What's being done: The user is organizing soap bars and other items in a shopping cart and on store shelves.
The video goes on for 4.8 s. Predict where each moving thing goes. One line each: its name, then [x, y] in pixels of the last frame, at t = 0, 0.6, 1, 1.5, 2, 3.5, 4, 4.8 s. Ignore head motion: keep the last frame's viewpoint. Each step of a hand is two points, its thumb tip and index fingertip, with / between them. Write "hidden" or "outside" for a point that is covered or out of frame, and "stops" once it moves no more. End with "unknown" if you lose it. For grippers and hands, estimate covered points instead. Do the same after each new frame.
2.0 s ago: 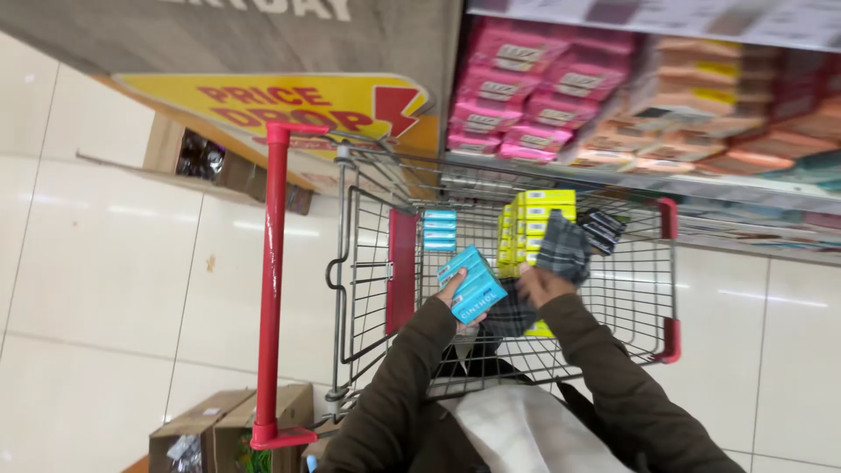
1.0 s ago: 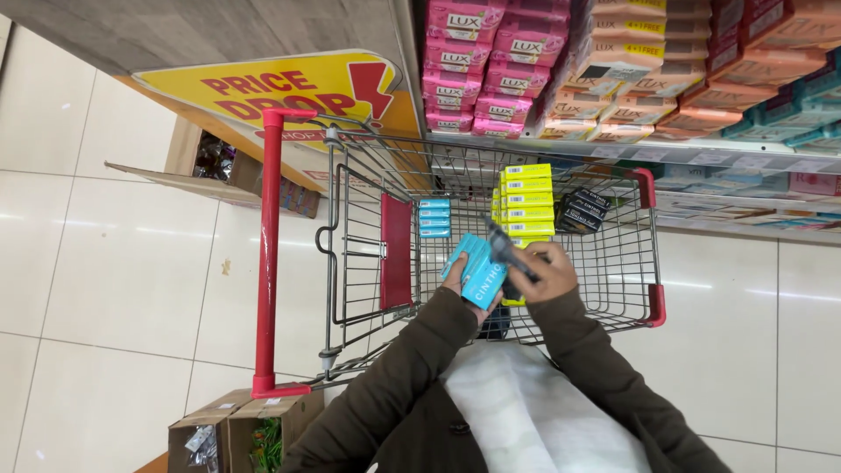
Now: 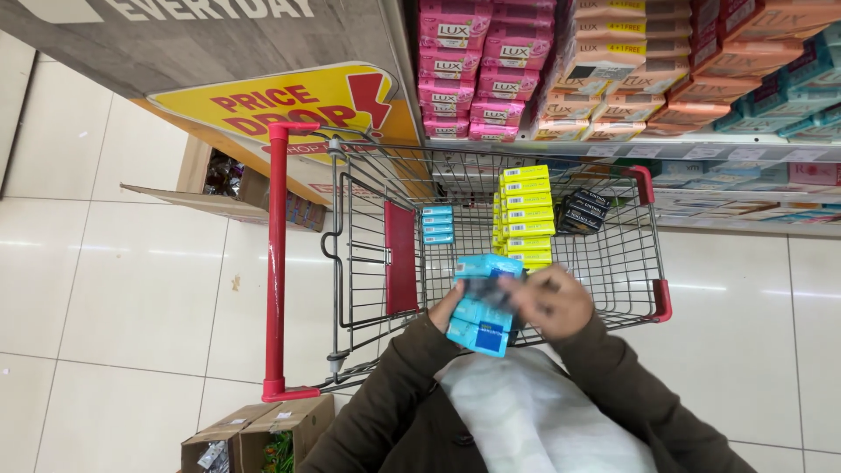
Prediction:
blue Cinthol soap multipack: [484, 306] [484, 290] [478, 285] [501, 294] [496, 308] [476, 274] [513, 269] [534, 223]
dark gray plaid cloth: [490, 292] [505, 258] [504, 267] [505, 293] [511, 255] [508, 251] [542, 238] hidden
left hand: [458, 278]/[499, 276] [450, 266]/[492, 266] [454, 285]/[490, 263] [507, 354]/[487, 260] [459, 320]/[504, 281] [458, 264]/[484, 255] [492, 261]/[513, 259] [517, 259]/[533, 237]
right hand: [514, 305]/[504, 282] [509, 285]/[500, 265] [514, 295]/[509, 278] [523, 313]/[510, 295] [532, 260]/[516, 249] [506, 296]/[492, 269] [545, 244]/[546, 220] [532, 250]/[570, 180]

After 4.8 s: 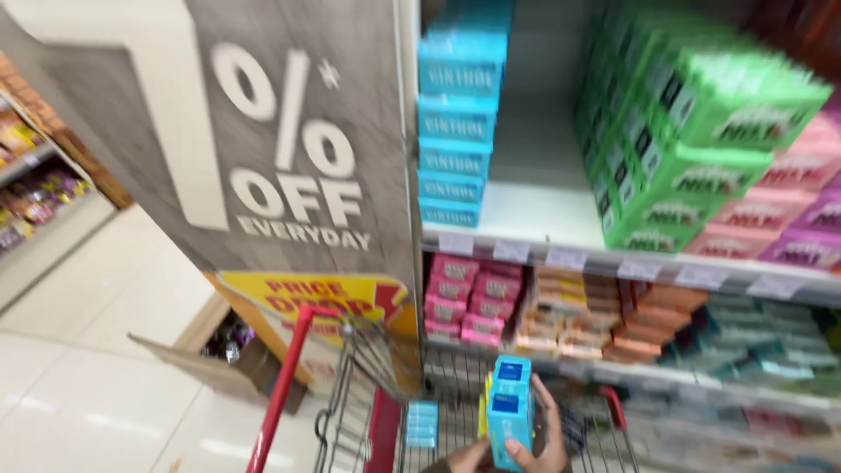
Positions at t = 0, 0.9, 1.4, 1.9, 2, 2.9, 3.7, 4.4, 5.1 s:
blue Cinthol soap multipack: [510, 411] [459, 90] [472, 92] [486, 65] [488, 53] outside hidden hidden hidden
blue Cinthol soap multipack: [422, 423] [422, 423] [422, 423] [422, 423] [422, 423] [422, 423] [422, 423] [422, 423] [400, 418]
left hand: [497, 449]/[512, 428] [437, 163]/[449, 99] [444, 135]/[457, 91] [474, 93]/[465, 55] [475, 91]/[470, 44] [462, 74]/[475, 7] [455, 331]/[451, 295] outside outside
right hand: [509, 438]/[540, 377] [453, 168]/[442, 74] [454, 154]/[454, 75] [477, 104]/[468, 50] [479, 98]/[475, 46] [479, 84]/[492, 34] [453, 329]/[433, 298] outside outside

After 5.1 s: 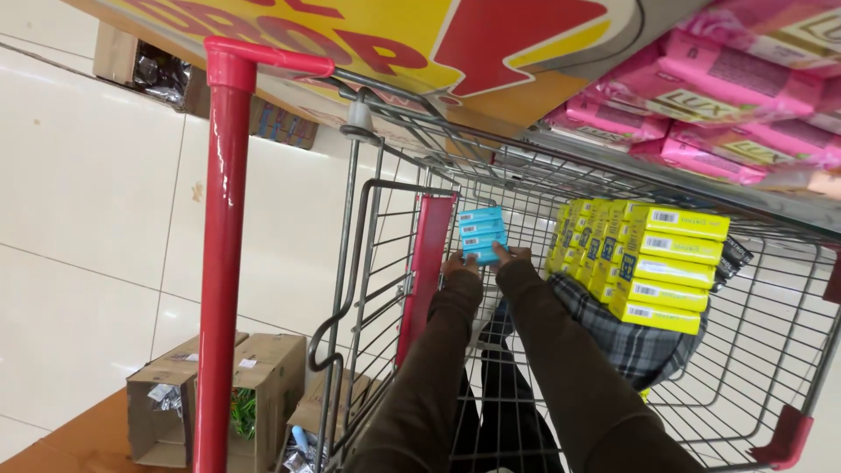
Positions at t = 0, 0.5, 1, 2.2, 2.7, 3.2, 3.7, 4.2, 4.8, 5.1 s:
blue Cinthol soap multipack: [481, 235] [483, 289] [532, 328] [577, 371] outside [583, 443] outside [572, 471] outside outside
dark gray plaid cloth: [631, 339] [631, 339] [632, 362] outside hidden hidden hidden hidden hidden hidden
left hand: [473, 255]/[463, 252] [463, 260]/[472, 271] [513, 304]/[538, 303] [560, 336]/[569, 332] [598, 442]/[640, 429] [571, 382]/[612, 397] [553, 463]/[621, 440] [522, 409]/[594, 413] outside outside
right hand: [496, 243]/[507, 247] [500, 276]/[488, 291] [626, 292]/[645, 278] [618, 440]/[623, 419] [712, 451]/[708, 438] outside outside outside outside outside

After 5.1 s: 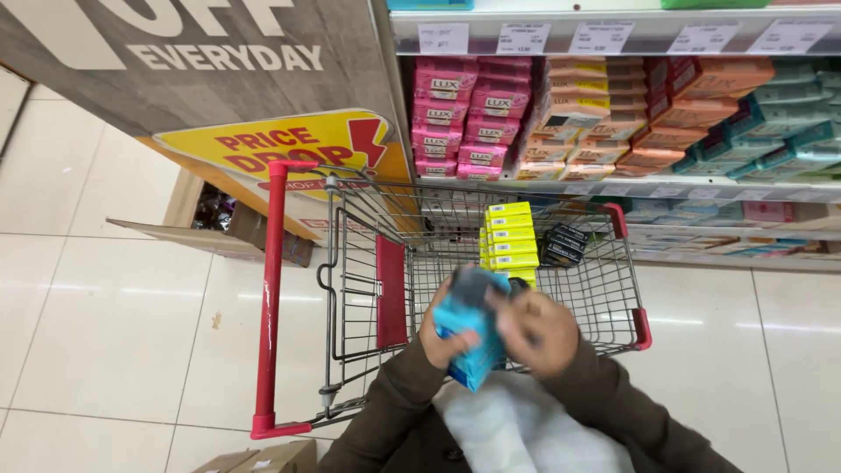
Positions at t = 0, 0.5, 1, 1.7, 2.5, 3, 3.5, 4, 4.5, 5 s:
blue Cinthol soap multipack: [470, 330] [465, 314] [456, 304] [471, 307] [473, 345] [458, 340] [465, 303] [476, 301] [483, 251] hidden
dark gray plaid cloth: [478, 289] [494, 285] [502, 310] [516, 299] [484, 281] [467, 300] [507, 300] [517, 290] hidden hidden
left hand: [492, 354]/[476, 271] [413, 281]/[468, 272] [421, 282]/[462, 271] [438, 289]/[473, 280] [459, 302]/[470, 280] [429, 290]/[460, 282] [418, 270]/[468, 275] [439, 274]/[484, 282] [437, 225]/[479, 222] unknown
right hand: [503, 325]/[491, 299] [509, 311]/[504, 316] [501, 327]/[503, 326] [524, 302]/[515, 288] [493, 309]/[492, 288] [474, 326]/[475, 319] [506, 289]/[507, 278] [521, 277]/[526, 255] [479, 296]/[486, 234] unknown

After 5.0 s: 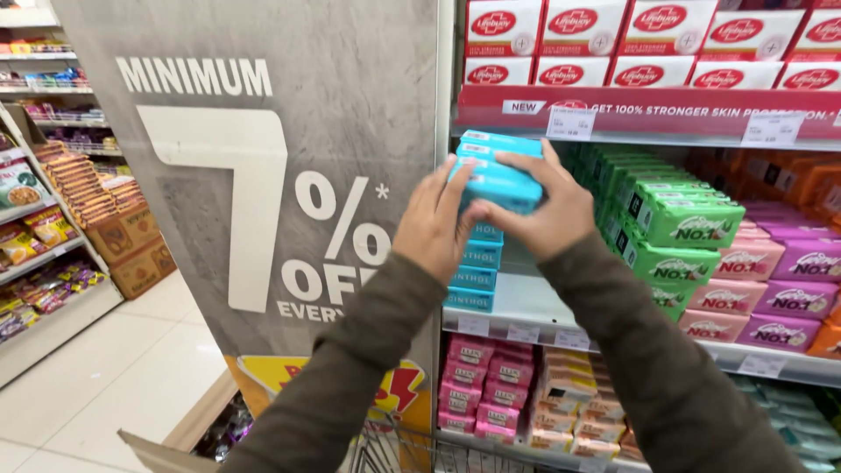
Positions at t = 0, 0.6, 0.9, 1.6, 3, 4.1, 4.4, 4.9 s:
blue Cinthol soap multipack: [498, 171] [479, 168] [479, 168] [488, 178] [487, 177] [481, 182] stops
left hand: [485, 208]/[460, 157] [467, 212]/[477, 148] [472, 197]/[470, 150] [480, 190]/[478, 152] [471, 217]/[478, 176] [486, 275]/[466, 242] [497, 296]/[475, 260] [498, 299]/[476, 263]
right hand: [484, 209]/[506, 152] [479, 178]/[495, 155] [492, 165]/[502, 145] [485, 210]/[509, 157] [491, 208]/[528, 177] [512, 266]/[505, 230] [517, 247]/[466, 249] [527, 236]/[469, 241]

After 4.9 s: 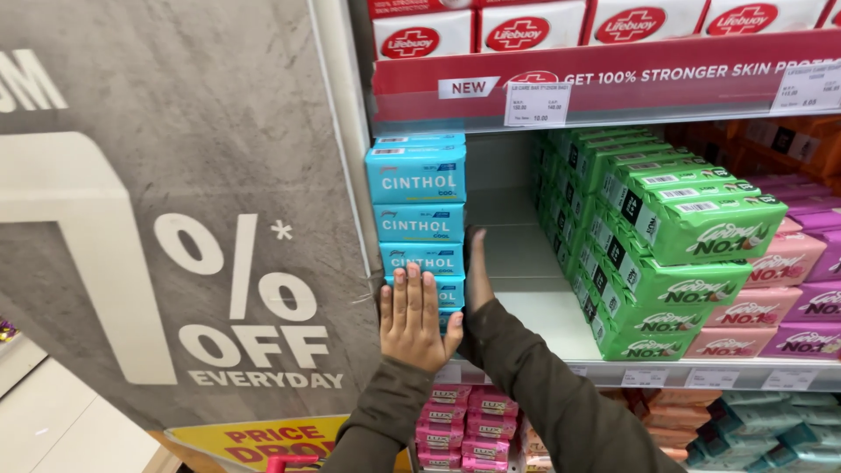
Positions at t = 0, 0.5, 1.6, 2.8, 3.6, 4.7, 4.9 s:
left hand: [455, 312]/[425, 273] [479, 326]/[481, 284] [463, 333]/[463, 288] [444, 311]/[437, 274] [445, 323]/[436, 283] [445, 325]/[437, 290] [445, 325]/[434, 291]
right hand: [485, 231]/[416, 240] [476, 223]/[462, 219] [461, 203]/[458, 204] [452, 183]/[434, 178] [439, 170]/[429, 171] stops

